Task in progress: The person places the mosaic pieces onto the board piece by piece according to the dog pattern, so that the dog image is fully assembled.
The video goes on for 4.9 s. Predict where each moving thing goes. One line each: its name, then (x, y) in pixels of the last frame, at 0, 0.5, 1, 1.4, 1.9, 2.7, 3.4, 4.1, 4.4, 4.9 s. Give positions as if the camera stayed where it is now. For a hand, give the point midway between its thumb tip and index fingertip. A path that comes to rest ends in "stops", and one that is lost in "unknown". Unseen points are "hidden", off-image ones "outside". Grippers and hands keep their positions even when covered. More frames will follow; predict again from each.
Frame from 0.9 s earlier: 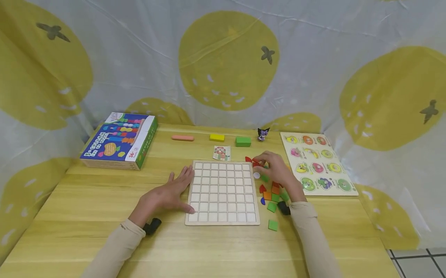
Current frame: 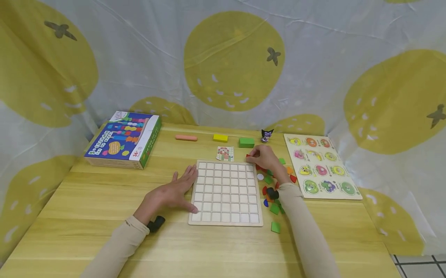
red quarter-circle tile: (249, 157) (241, 154) (225, 161) (216, 163) (210, 165) stops
orange square tile: hidden (273, 162) (273, 162) (273, 162) (273, 162) (273, 162) (273, 162) (272, 162) (271, 161) (264, 159)
right hand: (244, 159) (230, 158) (220, 164) (211, 161) (204, 163) (206, 162) (264, 159) (269, 162) (269, 163) (261, 156)

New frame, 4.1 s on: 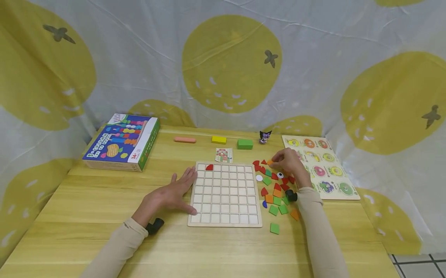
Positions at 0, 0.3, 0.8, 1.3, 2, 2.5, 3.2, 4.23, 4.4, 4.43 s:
orange square tile: (270, 163) (269, 162) (262, 160) (227, 164) (217, 167) stops
right hand: (267, 163) (267, 164) (259, 157) (224, 161) (214, 165) (213, 166) (241, 159) (253, 163) stops

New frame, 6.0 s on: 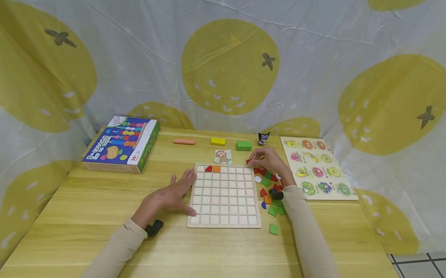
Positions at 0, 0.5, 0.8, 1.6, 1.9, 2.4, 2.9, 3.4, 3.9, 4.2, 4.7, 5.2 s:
red quarter-circle tile: (249, 161) (241, 164) (239, 162) (236, 156) (236, 156) (225, 169) stops
right hand: (245, 163) (233, 164) (231, 166) (233, 160) (233, 160) (223, 172) (220, 171) (223, 168) (256, 166) (253, 171) (252, 172) (248, 171)

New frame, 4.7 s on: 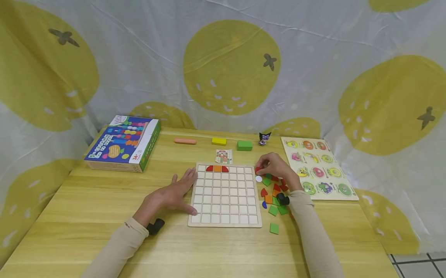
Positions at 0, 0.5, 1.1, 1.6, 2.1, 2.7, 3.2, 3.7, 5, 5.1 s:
red quarter-circle tile: (258, 170) (255, 170) (232, 173) (211, 173) (202, 175) stops
right hand: (252, 172) (249, 170) (227, 170) (208, 170) (197, 172) (196, 172) (227, 163) (251, 177) stops

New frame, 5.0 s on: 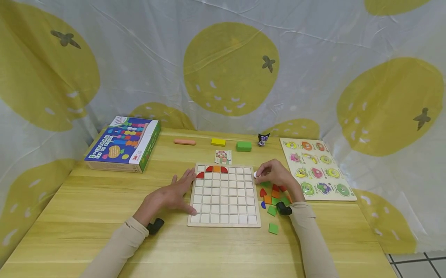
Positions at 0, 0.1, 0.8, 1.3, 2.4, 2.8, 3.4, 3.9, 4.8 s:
white round eye tile: (255, 175) (254, 175) (226, 175) (210, 176) stops
right hand: (252, 180) (250, 177) (222, 173) (206, 174) (210, 171) (250, 165) (263, 172) (259, 172) (254, 172)

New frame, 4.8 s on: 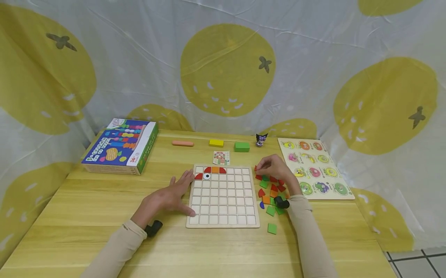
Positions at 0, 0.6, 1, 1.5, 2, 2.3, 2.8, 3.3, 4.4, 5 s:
red triangle tile: (256, 168) (246, 168) (230, 172) (217, 175) stops
right hand: (252, 172) (239, 169) (226, 171) (211, 174) (209, 176) (209, 176) (211, 173) (259, 166) (273, 178) (266, 172)

